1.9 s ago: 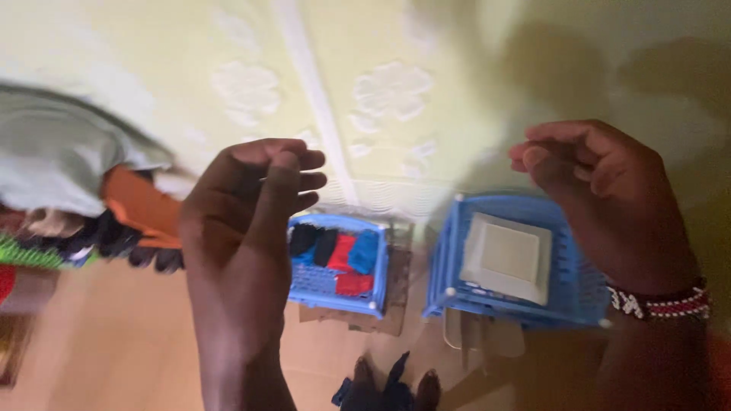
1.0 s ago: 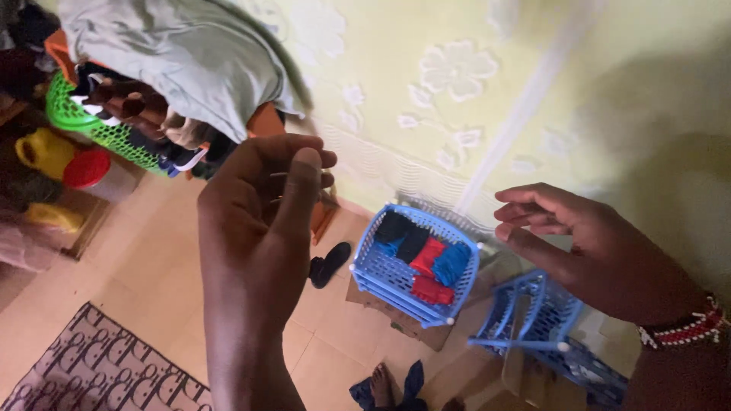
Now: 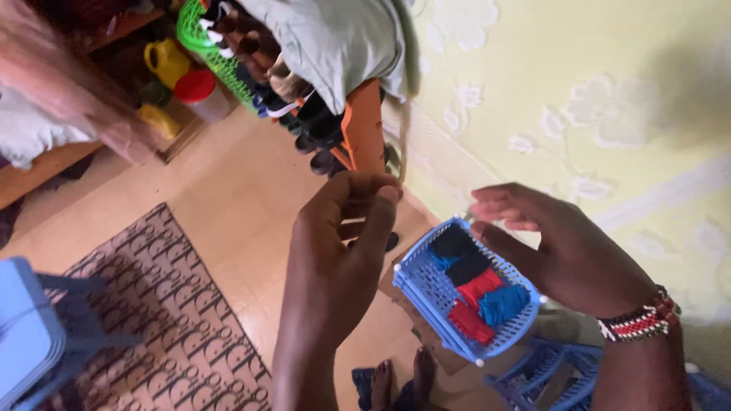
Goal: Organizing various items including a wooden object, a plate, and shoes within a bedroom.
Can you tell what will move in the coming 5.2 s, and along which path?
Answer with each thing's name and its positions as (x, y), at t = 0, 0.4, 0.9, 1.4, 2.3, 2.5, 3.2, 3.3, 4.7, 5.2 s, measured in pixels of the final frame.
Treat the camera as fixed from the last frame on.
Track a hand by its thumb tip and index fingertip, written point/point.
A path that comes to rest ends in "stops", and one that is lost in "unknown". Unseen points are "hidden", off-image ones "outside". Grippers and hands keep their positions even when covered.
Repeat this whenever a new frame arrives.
black lace-up ankle boot: (392, 241) (392, 241) (392, 241) (392, 241) (392, 241) (392, 241) (381, 223) (387, 229) (271, 261) (105, 203)
left hand: (391, 191)/(395, 190) (428, 231)/(416, 203) (463, 260)/(452, 235) (392, 255)/(396, 246) (276, 214)/(282, 208) (307, 232)/(304, 220) (332, 233)/(330, 228) (338, 242)/(333, 235) (308, 256)/(290, 230) (143, 222)/(149, 211)
right hand: (481, 236)/(476, 201) (488, 254)/(482, 208) (486, 279)/(471, 243) (496, 261)/(488, 242) (327, 219)/(330, 204) (348, 232)/(350, 225) (364, 235)/(365, 230) (373, 242)/(373, 236) (303, 250)/(299, 241) (283, 156)/(280, 138)

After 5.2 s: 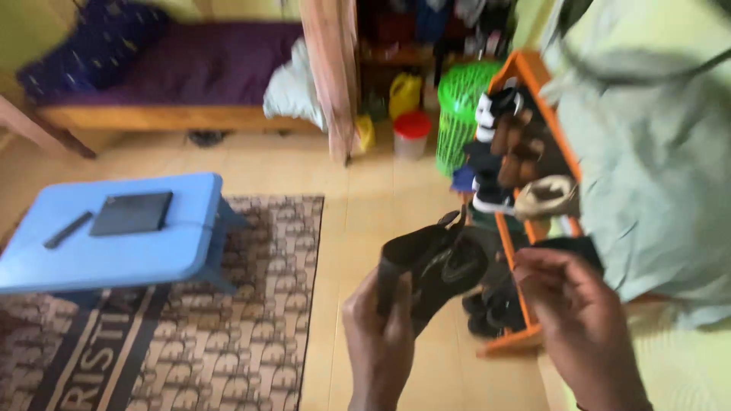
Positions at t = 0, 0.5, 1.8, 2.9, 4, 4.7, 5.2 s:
black lace-up ankle boot: (434, 269) (607, 359) outside outside (486, 252) (400, 182) (399, 141)
left hand: (406, 273)/(406, 262) (489, 243)/(483, 245) outside/(641, 258) (625, 315)/(579, 242) (419, 190)/(410, 176) (400, 177)/(398, 178) (389, 159)/(393, 163)
right hand: (523, 281)/(522, 260) (521, 314)/(583, 182) (676, 253)/(640, 223) (604, 300)/(587, 258) (528, 215)/(529, 184) (419, 187)/(409, 166) (418, 160)/(425, 187)

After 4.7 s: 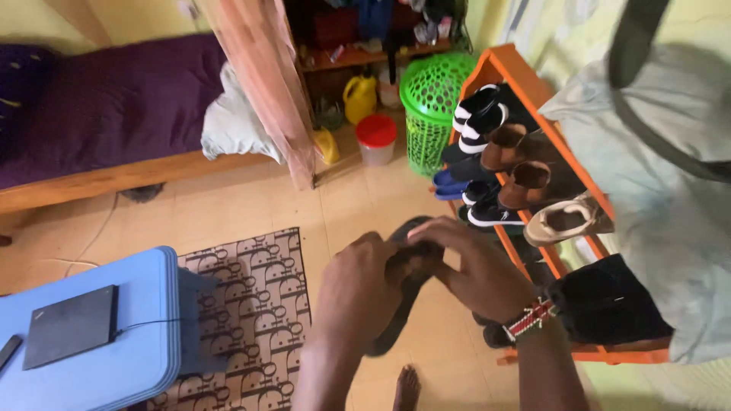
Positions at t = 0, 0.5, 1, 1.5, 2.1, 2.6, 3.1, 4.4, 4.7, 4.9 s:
black lace-up ankle boot: (405, 280) (394, 182) (403, 172) (423, 176) (460, 194) (463, 202) (466, 199) (473, 192) (470, 179) (460, 193)
left hand: (402, 265)/(398, 260) (379, 203)/(384, 204) (384, 177)/(387, 181) (402, 179)/(412, 170) (436, 189)/(443, 183) (440, 204)/(450, 188) (446, 198)/(451, 184) (454, 186)/(466, 170) (446, 178)/(458, 164) (427, 174)/(436, 166)
right hand: (428, 267)/(411, 237) (416, 200)/(424, 223) (395, 169)/(400, 183) (430, 188)/(430, 188) (486, 201)/(492, 201) (482, 202)/(492, 202) (484, 192)/(496, 192) (486, 193)/(486, 197) (468, 185)/(469, 187) (443, 177)/(447, 179)

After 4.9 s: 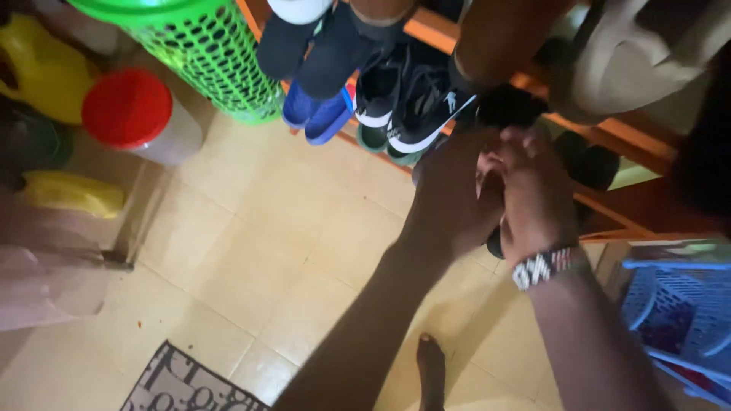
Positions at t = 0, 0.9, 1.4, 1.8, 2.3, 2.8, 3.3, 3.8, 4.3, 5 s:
right hand: (506, 145)/(500, 139) outside unknown

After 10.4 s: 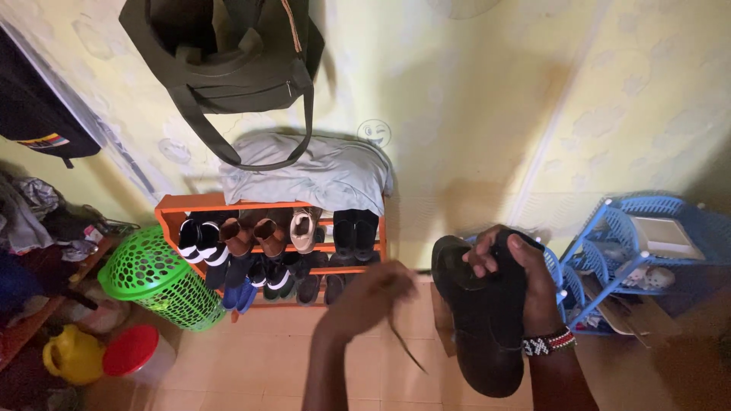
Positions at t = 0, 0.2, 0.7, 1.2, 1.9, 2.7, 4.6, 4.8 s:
black lace-up ankle boot with white logo: (484, 314) (483, 315) (463, 310) (461, 325) (460, 319) (454, 304) (325, 284) (323, 274)
left hand: (407, 280)/(410, 284) (370, 237)/(386, 245) (428, 212)/(459, 204) (453, 225)/(448, 228) (464, 311)/(455, 259) (440, 289)/(441, 276) (323, 324)/(311, 310) (317, 287)/(307, 275)
right hand: (513, 237)/(484, 252) (506, 235)/(481, 253) (485, 225)/(463, 228) (473, 238)/(453, 230) (477, 236)/(465, 247) (451, 240)/(449, 247) (331, 286)/(334, 293) (331, 277)/(335, 280)

